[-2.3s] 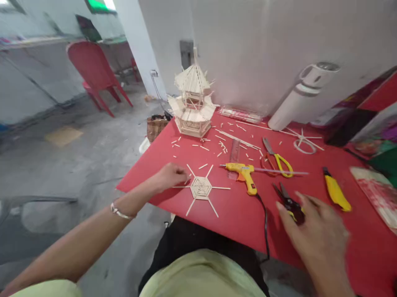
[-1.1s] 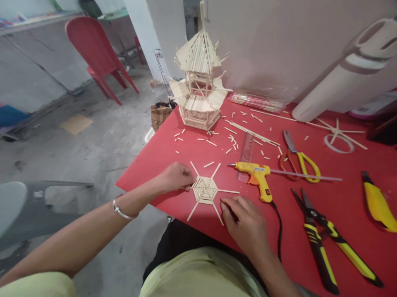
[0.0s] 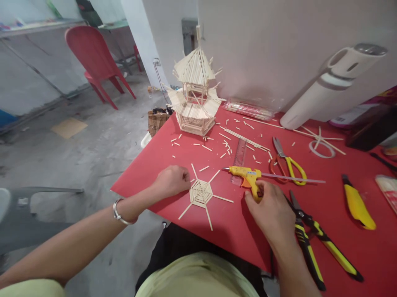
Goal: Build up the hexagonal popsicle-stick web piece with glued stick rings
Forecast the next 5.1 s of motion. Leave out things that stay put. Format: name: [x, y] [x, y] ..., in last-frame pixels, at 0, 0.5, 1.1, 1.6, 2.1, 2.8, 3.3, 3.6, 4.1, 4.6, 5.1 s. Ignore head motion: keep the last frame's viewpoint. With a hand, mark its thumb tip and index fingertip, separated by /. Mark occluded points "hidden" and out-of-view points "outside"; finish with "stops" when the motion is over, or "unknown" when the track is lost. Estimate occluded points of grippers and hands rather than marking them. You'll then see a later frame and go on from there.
yellow hot glue gun: [248, 177] [247, 176] [247, 178] [247, 178] [247, 178] [247, 178] [245, 178] [252, 175] [220, 169] [212, 167] [211, 167]
short wooden stick: hidden hidden [190, 198] [186, 179] [191, 176] [188, 185] [185, 178] [185, 176] [186, 177] [189, 180] hidden
left hand: [186, 184]/[185, 185] [181, 176]/[183, 179] [184, 204]/[189, 207] [184, 181]/[185, 182] [185, 175]/[188, 178] [187, 184]/[187, 188] [185, 178]/[186, 181] [185, 178]/[185, 178] [184, 178]/[187, 180] [186, 179]/[189, 183] [185, 183]/[188, 187]
right hand: [251, 191]/[257, 183] [247, 188]/[247, 180] [197, 199]/[198, 206] [243, 197]/[246, 204] [201, 175]/[201, 173] [206, 187]/[209, 186] [243, 186]/[257, 182] [255, 190]/[256, 188] [218, 183]/[232, 178] [219, 177]/[227, 173] [222, 177]/[227, 173]

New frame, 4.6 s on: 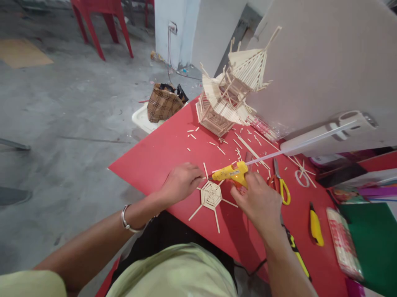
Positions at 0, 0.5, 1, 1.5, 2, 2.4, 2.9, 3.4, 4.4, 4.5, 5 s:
yellow hot glue gun: [234, 172] [233, 172] [234, 172] [234, 172] [234, 172] [233, 175] [231, 177] [227, 180] [239, 178] [247, 181] [252, 182]
left hand: [202, 177]/[202, 181] [198, 180]/[199, 184] [195, 178]/[197, 183] [194, 178]/[196, 183] [194, 178]/[196, 183] [194, 179]/[197, 183] [195, 178]/[197, 183] [198, 179]/[198, 183] [194, 177]/[196, 182] [196, 175]/[197, 179] [208, 180]/[200, 183]
right hand: [237, 184]/[244, 181] [240, 184]/[245, 181] [241, 184]/[245, 182] [241, 184]/[245, 182] [241, 184]/[246, 183] [240, 186]/[245, 185] [239, 189]/[243, 188] [233, 190]/[239, 188] [235, 190]/[245, 189] [237, 193]/[248, 195] [253, 195]/[257, 193]

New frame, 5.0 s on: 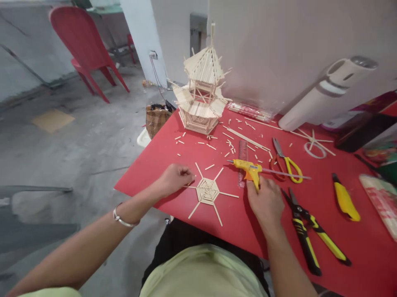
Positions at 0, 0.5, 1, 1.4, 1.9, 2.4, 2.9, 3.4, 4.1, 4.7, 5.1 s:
short wooden stick: [194, 176] [198, 180] [201, 181] [202, 182] [201, 182] [201, 182] [201, 181] [202, 181] [202, 182] [201, 181] hidden
left hand: [197, 178]/[192, 183] [207, 178]/[199, 180] [207, 179]/[200, 181] [210, 178]/[199, 183] [205, 180]/[200, 183] [205, 180]/[201, 184] [206, 180]/[201, 183] [206, 179]/[202, 183] [206, 179]/[200, 183] [196, 180]/[193, 182] [179, 190]/[179, 193]
right hand: [253, 182]/[259, 179] [228, 196]/[223, 191] [228, 193]/[224, 192] [228, 194]/[223, 192] [228, 194]/[224, 192] [229, 194]/[224, 193] [229, 194]/[224, 193] [229, 194]/[224, 193] [228, 194]/[224, 192] [228, 193]/[223, 193] [224, 188]/[220, 188]

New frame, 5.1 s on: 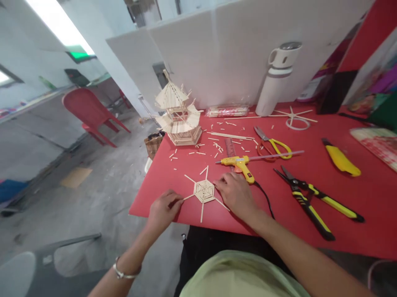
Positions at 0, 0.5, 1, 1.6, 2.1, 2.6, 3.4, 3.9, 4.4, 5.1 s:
yellow hot glue gun: [238, 164] [238, 164] [238, 164] [238, 164] [238, 164] [238, 164] [238, 164] [238, 164] [229, 162] [216, 167]
short wooden stick: [203, 171] [203, 171] [203, 171] [189, 172] [193, 180] [193, 184] [193, 186] [190, 182] stops
left hand: [180, 200]/[182, 202] [182, 211]/[182, 213] [182, 208]/[184, 212] [185, 175]/[186, 176] [189, 184]/[186, 187] [191, 186]/[184, 186] [192, 186]/[188, 188] [192, 180]/[187, 184] [191, 181]/[189, 180] [185, 188]/[187, 187]
right hand: [218, 186]/[216, 187] [224, 197]/[223, 199] [222, 190]/[222, 189] [237, 176]/[241, 171] [238, 175]/[239, 172] [238, 176]/[239, 172] [242, 174]/[243, 169] [245, 173]/[247, 166] [229, 177]/[232, 170] [218, 179]/[225, 178]

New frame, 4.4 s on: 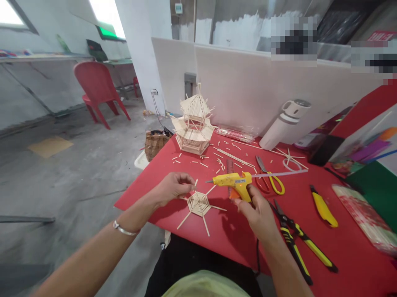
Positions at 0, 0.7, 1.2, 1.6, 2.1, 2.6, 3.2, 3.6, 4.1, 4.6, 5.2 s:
yellow hot glue gun: [237, 181] [224, 182] [225, 183] [224, 184] [224, 184] [223, 184] [223, 186] [224, 185] [223, 184] [217, 185] [217, 185]
short wooden stick: [194, 187] [177, 193] [176, 196] [176, 197] [176, 196] [175, 191] [175, 187] [177, 186] [177, 185] [180, 179] [181, 179]
left hand: [197, 189]/[194, 187] [188, 194]/[189, 194] [188, 196]/[188, 196] [188, 197]/[188, 197] [189, 197]/[188, 196] [190, 193]/[186, 193] [188, 186]/[181, 187] [188, 186]/[180, 186] [188, 187]/[182, 189] [193, 187]/[188, 188] [194, 188]/[188, 190]
right hand: [236, 196]/[238, 190] [223, 194]/[230, 195] [227, 196]/[232, 197] [228, 197]/[231, 197] [228, 197]/[231, 197] [227, 198]/[230, 197] [227, 198]/[230, 197] [226, 196]/[231, 198] [226, 195]/[230, 196] [222, 193]/[226, 188] [222, 193]/[226, 188]

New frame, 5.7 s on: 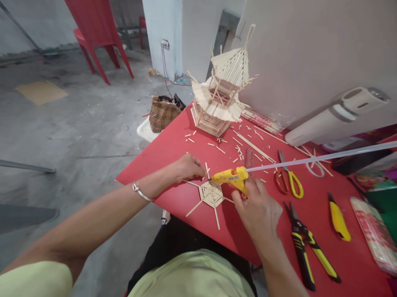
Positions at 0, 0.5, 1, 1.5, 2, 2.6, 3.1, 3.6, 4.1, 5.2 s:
yellow hot glue gun: [234, 177] [228, 180] [225, 181] [229, 182] [257, 187] stops
short wooden stick: [207, 172] [206, 172] [206, 172] [207, 174] [206, 179] [207, 179] [207, 180] [206, 181] [206, 181] [203, 179]
left hand: [208, 176]/[203, 178] [207, 175]/[204, 177] [208, 176]/[204, 177] [208, 177]/[204, 178] [208, 181]/[203, 181] [209, 184]/[202, 183] [208, 184]/[202, 184] [206, 182]/[202, 183] [206, 182]/[202, 183] [200, 174]/[196, 177]
right hand: [239, 188]/[244, 182] [235, 189]/[238, 184] [232, 190]/[234, 186] [234, 192]/[239, 186] [248, 199]/[257, 195] [240, 200]/[236, 194] [235, 201]/[229, 196] [235, 200]/[229, 197] [234, 201]/[229, 196] [237, 203]/[233, 199]

